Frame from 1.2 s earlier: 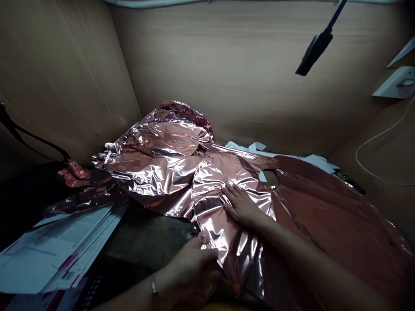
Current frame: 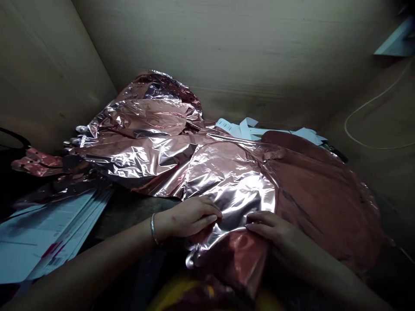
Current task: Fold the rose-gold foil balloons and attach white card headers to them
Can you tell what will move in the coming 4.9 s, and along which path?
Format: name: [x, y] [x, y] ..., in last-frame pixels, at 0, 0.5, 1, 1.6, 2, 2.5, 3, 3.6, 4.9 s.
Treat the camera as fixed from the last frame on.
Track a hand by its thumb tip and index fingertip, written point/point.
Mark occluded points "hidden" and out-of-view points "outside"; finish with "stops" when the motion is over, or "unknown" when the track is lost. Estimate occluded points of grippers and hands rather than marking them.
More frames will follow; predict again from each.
rose-gold foil balloon: [232, 207] [229, 186] [231, 187] [233, 185] [231, 186] [233, 182] [244, 194] [239, 187] [233, 206]
left hand: [219, 218]/[229, 222] [205, 194]/[198, 171] [201, 195]/[207, 192] [202, 199]/[208, 195] [197, 193]/[199, 190] [232, 226]/[239, 204] [231, 225]/[239, 204] [215, 208]/[226, 204] unknown
right hand: [259, 244]/[244, 229] [257, 192]/[259, 203] [261, 195]/[262, 202] [266, 198]/[266, 204] [264, 201]/[267, 208] [247, 190]/[245, 175] [269, 234]/[266, 207] [269, 222]/[253, 207] [259, 218]/[258, 224]

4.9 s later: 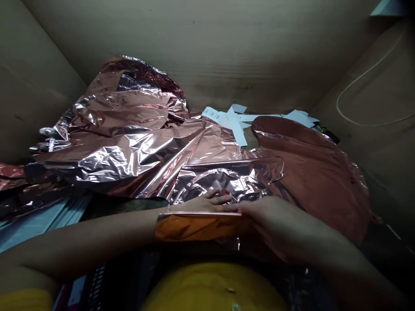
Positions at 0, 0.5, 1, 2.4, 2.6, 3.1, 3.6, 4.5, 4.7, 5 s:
rose-gold foil balloon: [217, 203] [213, 200] [211, 199] [213, 203] [217, 201] [219, 184] [231, 183] [222, 184] [210, 183] [213, 209]
right hand: [243, 213]/[242, 220] [237, 184]/[240, 193] [233, 186]/[238, 194] [242, 201]/[230, 199] [266, 207]/[254, 204] [259, 182]/[256, 183] [261, 183]/[262, 187] [231, 186]/[239, 168] [220, 208]/[207, 192] [228, 224]/[212, 209]

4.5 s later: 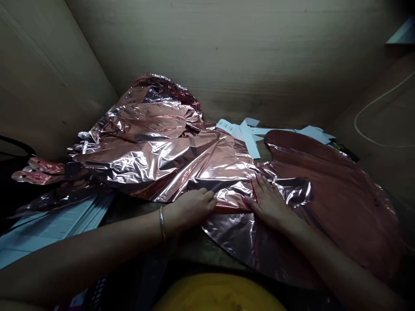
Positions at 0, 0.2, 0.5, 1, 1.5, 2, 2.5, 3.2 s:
rose-gold foil balloon: [237, 194] [227, 192] [228, 219] [236, 209] [234, 192] [240, 188] [243, 223] [240, 207]
left hand: [208, 208]/[214, 208] [210, 230]/[215, 229] [221, 219]/[233, 215] [218, 232]/[224, 223] [218, 207]/[216, 203] [225, 216]/[238, 200] [228, 228]/[234, 224] [217, 225]/[216, 228]
right hand: [246, 197]/[253, 180] [235, 219]/[223, 201] [244, 237]/[227, 219] [249, 218]/[245, 227] [248, 209]/[248, 216] [242, 226]/[232, 200] [252, 241]/[241, 212] [247, 220]/[240, 220]

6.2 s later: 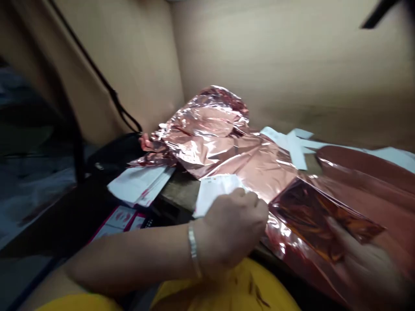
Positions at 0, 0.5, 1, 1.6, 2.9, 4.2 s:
rose-gold foil balloon: hidden [351, 229] [363, 221] [285, 194] hidden hidden
white printed card sleeve: [220, 194] [267, 192] [272, 201] [267, 214] [276, 203] [278, 205]
left hand: [255, 217]/[260, 212] [260, 220]/[270, 203] [265, 216]/[268, 184] [259, 219]/[280, 187] [264, 226]/[295, 192] [263, 215]/[270, 213]

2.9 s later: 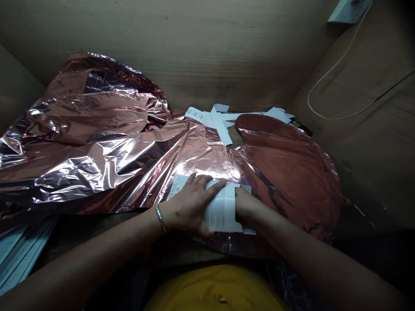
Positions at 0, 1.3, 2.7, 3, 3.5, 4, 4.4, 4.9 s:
left hand: [210, 238]/[227, 183] [205, 227]/[212, 216] [200, 230]/[209, 221] [201, 229]/[209, 221] [200, 229]/[210, 222] [200, 237]/[206, 231] [214, 262]/[214, 235] [213, 239]/[213, 240]
right hand: [216, 199]/[219, 210] [219, 221]/[221, 226] [222, 228]/[216, 233] [213, 223]/[210, 227] [221, 228]/[222, 234] [289, 275]/[289, 279] [231, 251]/[227, 224] [239, 233]/[237, 239]

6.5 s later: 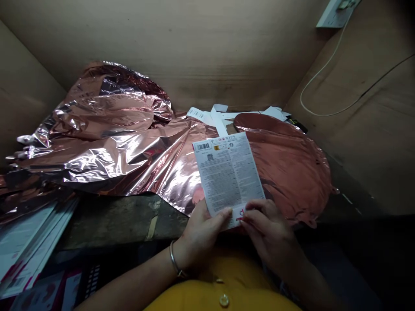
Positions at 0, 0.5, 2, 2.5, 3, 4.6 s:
white printed card sleeve: [228, 180] [238, 172] [216, 120] stops
rose-gold foil balloon: [144, 155] [144, 155] [155, 160] [150, 157] [255, 166] [254, 154]
left hand: [235, 206]/[236, 197] [244, 183]/[249, 176] [10, 78]/[14, 85] [218, 180]/[221, 172] [208, 177]/[222, 161] [249, 108]/[246, 111]
right hand: [253, 219]/[247, 223] [255, 192]/[246, 173] unknown

